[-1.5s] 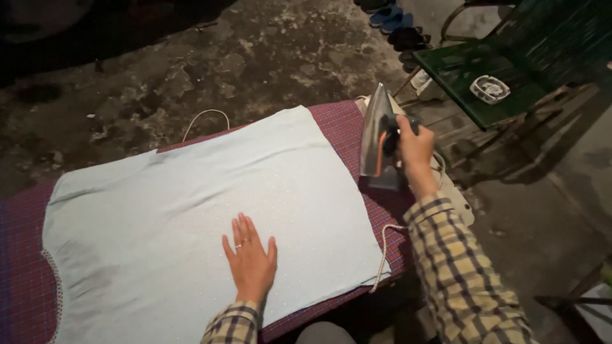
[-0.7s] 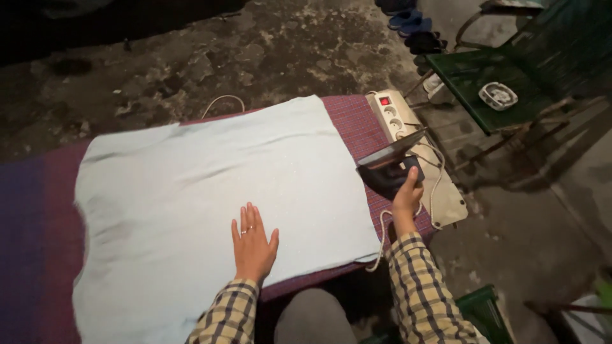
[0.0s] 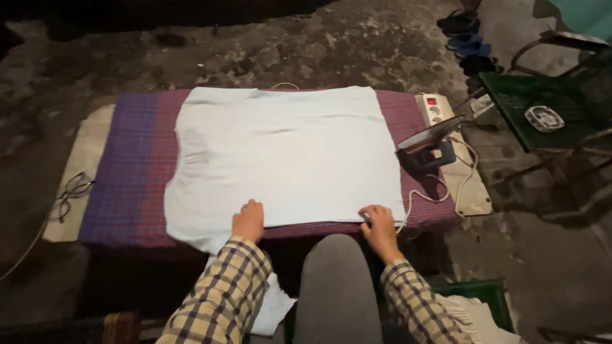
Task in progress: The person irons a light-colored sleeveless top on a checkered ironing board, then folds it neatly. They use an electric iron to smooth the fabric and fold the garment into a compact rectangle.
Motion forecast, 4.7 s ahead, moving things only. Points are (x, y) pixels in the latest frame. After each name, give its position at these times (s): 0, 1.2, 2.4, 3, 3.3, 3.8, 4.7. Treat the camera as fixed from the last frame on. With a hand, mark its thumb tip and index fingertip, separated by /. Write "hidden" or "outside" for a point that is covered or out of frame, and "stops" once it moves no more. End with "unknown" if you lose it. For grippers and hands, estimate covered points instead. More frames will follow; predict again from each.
electric iron: (427, 148) (427, 148) (430, 147) (318, 158) (308, 141) (314, 149) (334, 138)
pale blue top: (282, 161) (288, 185) (288, 185) (277, 177) stops
left hand: (258, 227)/(259, 212) (224, 254)/(222, 249) (264, 175)/(247, 162) (262, 177)/(247, 163) stops
right hand: (363, 224)/(360, 213) (401, 251)/(402, 249) (449, 150)/(454, 154) (319, 163)/(324, 154) (301, 139)/(312, 135) (308, 150)/(319, 148) (328, 132)/(343, 135)

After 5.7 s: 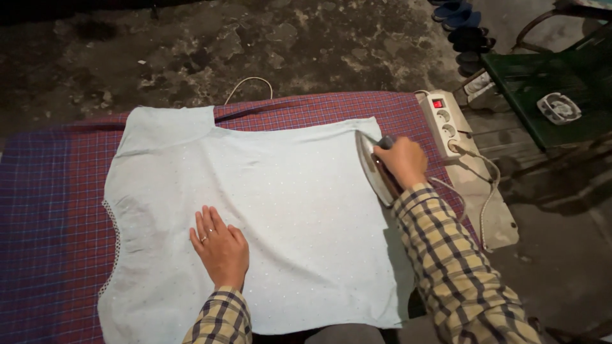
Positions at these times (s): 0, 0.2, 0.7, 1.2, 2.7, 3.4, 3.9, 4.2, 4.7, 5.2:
electric iron: (379, 167) (389, 170) (382, 158) (375, 161) (395, 156) (278, 173) (300, 173) (324, 193) (282, 154) (269, 150)
right hand: (374, 151)/(392, 154) (387, 152)/(407, 155) (380, 140)/(399, 145) (369, 147)/(385, 141) (390, 138)/(416, 141) (264, 170)/(279, 160) (287, 164)/(308, 160) (314, 185)/(330, 178) (271, 147)/(287, 137) (256, 143)/(272, 132)

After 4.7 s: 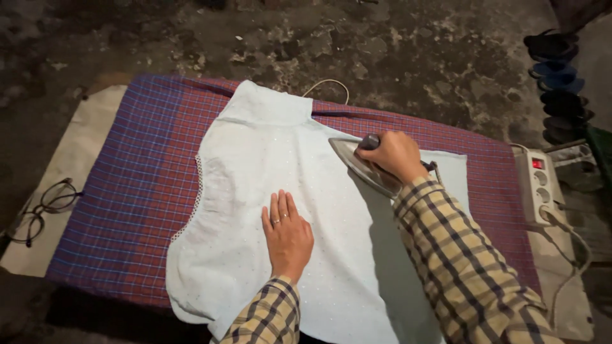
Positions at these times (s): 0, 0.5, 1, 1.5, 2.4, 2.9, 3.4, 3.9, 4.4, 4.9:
electric iron: (367, 163) (356, 155) (396, 169) (452, 196) (491, 226) (387, 226) (448, 246) (486, 265) (536, 240) (507, 256)
right hand: (360, 153)/(376, 148) (348, 145)/(363, 140) (391, 152)/(410, 154) (455, 176)/(481, 187) (503, 209)/(524, 221) (395, 217)/(406, 219) (460, 230)/(468, 240) (502, 248)/(519, 262) (592, 247)/(571, 256) (535, 281)/(521, 278)

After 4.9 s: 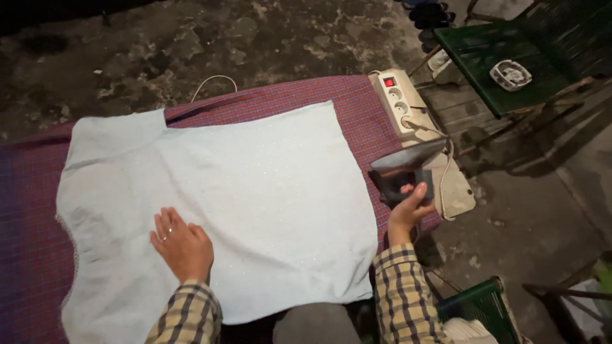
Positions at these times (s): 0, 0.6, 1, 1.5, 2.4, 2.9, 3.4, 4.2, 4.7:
electric iron: (405, 172) (402, 155) (402, 155) (402, 155) (402, 155) (402, 155) (402, 155) (402, 155) (378, 161)
pale blue top: (218, 218) (223, 204) (224, 212) (234, 214) (219, 212) (207, 177) (221, 176) (218, 182) (197, 192)
left hand: (191, 225)/(171, 209) (204, 260)/(190, 240) (164, 311)/(161, 305) (132, 326)/(143, 322) outside (66, 228)/(61, 232) (73, 271)/(46, 267) (91, 271)/(69, 266) (298, 243)/(295, 225)
right hand: (425, 184)/(417, 186) (375, 256)/(383, 259) (372, 248)/(369, 254) (398, 263)/(395, 260) (386, 258)/(385, 258) (316, 164)/(334, 143) (213, 273)/(235, 262) (277, 213)/(272, 203) (397, 186)/(411, 177)

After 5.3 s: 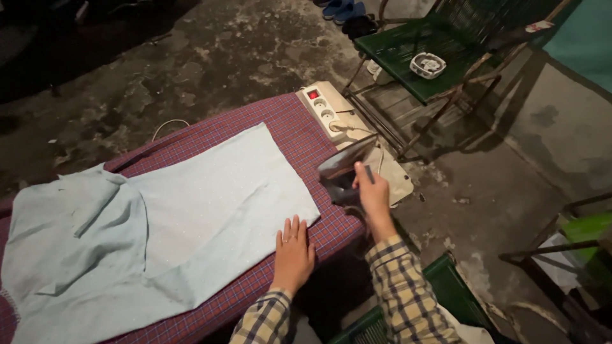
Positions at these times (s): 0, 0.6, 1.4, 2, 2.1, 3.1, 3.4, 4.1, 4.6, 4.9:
electric iron: (346, 172) (376, 151) (375, 159) stops
pale blue top: (163, 239) (163, 239) (182, 218) (184, 226) (185, 227) (176, 233) (180, 234) (181, 234) (179, 240) (182, 240)
left hand: (312, 244)/(302, 220) (324, 239)/(313, 215) (75, 331)/(73, 328) (44, 343)/outside (44, 343)/outside outside outside outside outside outside
right hand: (358, 165)/(355, 183) (387, 145)/(384, 163) (320, 218)/(325, 213) (307, 218)/(317, 218) (309, 220)/(319, 220) (329, 210)/(332, 211) (340, 222)/(339, 225) (333, 227)/(337, 226) (337, 228)/(341, 224) (321, 220)/(326, 216)

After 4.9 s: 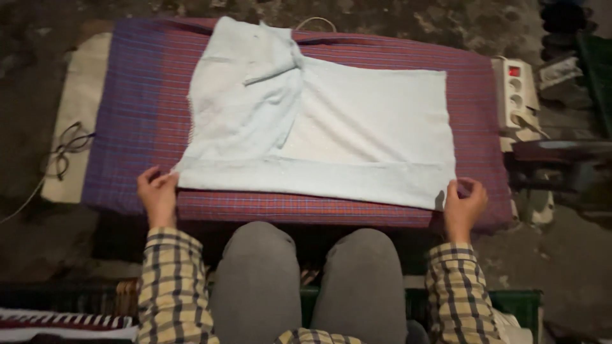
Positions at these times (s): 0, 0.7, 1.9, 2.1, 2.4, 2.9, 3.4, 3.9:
pale blue top: (316, 129) (312, 123) (312, 127) (312, 129) (308, 118) stops
left hand: (176, 175)/(156, 167) (310, 145)/(309, 126) (328, 113)/(316, 89) (329, 114)/(316, 90) (329, 114)/(314, 90) (344, 151)/(332, 125) (321, 160)/(309, 137) (236, 155)/(245, 157)
right hand: (452, 183)/(459, 181) (437, 168)/(442, 160) (447, 78)/(450, 83) (446, 73)/(451, 75) (446, 88)/(451, 82) (397, 173)/(408, 158) (436, 166)/(450, 158) (321, 65)/(324, 68)

